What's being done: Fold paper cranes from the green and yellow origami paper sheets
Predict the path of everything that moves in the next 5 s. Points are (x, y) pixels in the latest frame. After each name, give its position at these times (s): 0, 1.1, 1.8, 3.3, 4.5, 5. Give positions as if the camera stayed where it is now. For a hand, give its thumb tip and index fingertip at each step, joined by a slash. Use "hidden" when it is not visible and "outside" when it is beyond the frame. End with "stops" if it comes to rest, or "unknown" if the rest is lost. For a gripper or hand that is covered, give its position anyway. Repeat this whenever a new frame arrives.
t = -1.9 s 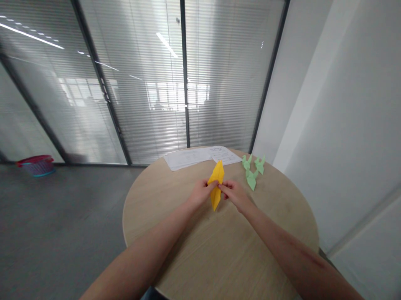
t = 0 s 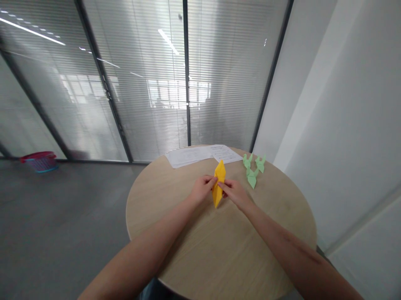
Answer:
yellow origami paper: (219, 183) (228, 178) (219, 192) (226, 179) (228, 174) (223, 181)
left hand: (219, 178)/(221, 184) (220, 188)/(220, 191) (213, 175)/(214, 177) (223, 185)/(223, 189) (228, 197)/(219, 200) (216, 178)/(218, 180)
right hand: (218, 183)/(217, 188) (227, 177)/(225, 180) (216, 192)/(215, 195) (224, 180)/(222, 182) (227, 175)/(227, 180) (222, 181)/(220, 185)

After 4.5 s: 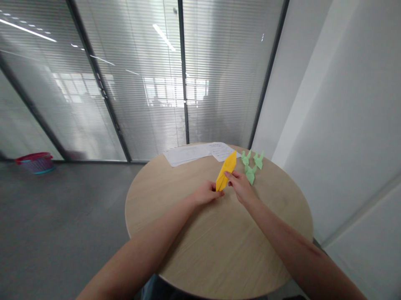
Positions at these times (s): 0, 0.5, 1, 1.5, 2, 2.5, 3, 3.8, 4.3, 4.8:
yellow origami paper: (226, 172) (221, 178) (219, 179) (219, 179) (218, 179) (218, 179) (216, 180) (219, 176) (219, 178) (218, 180)
left hand: (226, 194)/(218, 197) (214, 175)/(216, 177) (217, 180)/(216, 182) (218, 178)/(216, 179) (217, 177)/(217, 178) (218, 178)/(217, 178) (219, 179)/(216, 178) (218, 178)/(217, 178) (217, 177)/(216, 175) (217, 177)/(217, 180)
right hand: (226, 172)/(225, 178) (221, 178)/(218, 182) (219, 179)/(223, 175) (220, 178)/(221, 177) (220, 179)/(219, 177) (220, 179)/(220, 179) (218, 179)/(217, 178) (218, 179)/(219, 174) (218, 181)/(218, 174) (218, 179)/(217, 180)

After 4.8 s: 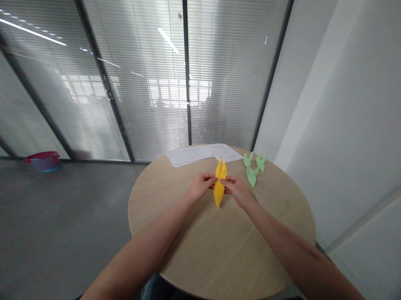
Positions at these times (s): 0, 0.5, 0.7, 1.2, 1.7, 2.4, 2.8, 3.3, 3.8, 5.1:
yellow origami paper: (220, 182) (219, 184) (220, 186) (216, 194) (217, 196) (219, 197) (223, 186) (222, 182) (229, 176) (222, 184)
left hand: (219, 179)/(219, 181) (219, 178)/(219, 180) (219, 179)/(220, 181) (217, 175)/(217, 179) (208, 167)/(210, 171) (214, 174)/(212, 178) (212, 172)/(213, 177) (225, 188)/(223, 194) (227, 198)/(222, 202) (219, 183)/(223, 182)
right hand: (220, 180)/(219, 181) (219, 182)/(220, 184) (218, 184)/(216, 185) (214, 191)/(214, 192) (214, 195)/(213, 195) (215, 195)/(214, 195) (221, 183)/(220, 184) (221, 180)/(219, 181) (229, 174)/(228, 175) (223, 179)/(219, 181)

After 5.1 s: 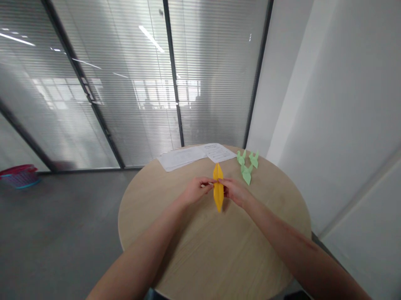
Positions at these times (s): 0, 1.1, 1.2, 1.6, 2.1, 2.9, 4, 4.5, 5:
left hand: (214, 185)/(218, 183) (210, 181)/(214, 178) (210, 180)/(213, 179) (211, 180)/(214, 180) (211, 179)/(207, 177) (211, 177)/(210, 177) (209, 179)/(209, 178) (211, 183)/(215, 179) (212, 182)/(213, 179)

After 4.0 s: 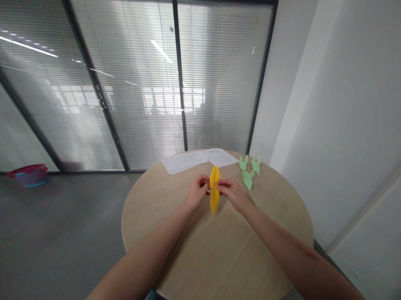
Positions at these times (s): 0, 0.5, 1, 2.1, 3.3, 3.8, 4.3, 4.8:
yellow origami paper: (214, 188) (216, 187) (216, 183) stops
left hand: (211, 183)/(211, 182) (212, 187)/(216, 183) (213, 186)/(215, 183) (215, 185)/(215, 188) (213, 184)/(214, 186) (211, 188)/(215, 187) (213, 188)/(215, 189) (213, 188)/(215, 185)

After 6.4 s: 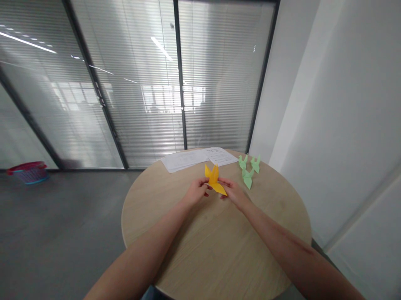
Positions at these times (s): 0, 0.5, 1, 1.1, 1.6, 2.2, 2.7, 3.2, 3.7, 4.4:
yellow origami paper: (214, 180) (215, 183) (217, 183) (218, 181) (215, 176) (219, 179) (219, 177) (222, 180) (217, 178) (215, 178)
left hand: (209, 188)/(216, 182) (212, 185)/(216, 181) (211, 189)/(217, 179) (213, 192)/(219, 179) (212, 183)/(209, 173) (218, 186)/(219, 184) (214, 184)/(216, 183) (214, 186)/(218, 185) (214, 183)/(216, 181) (214, 182)/(214, 181)

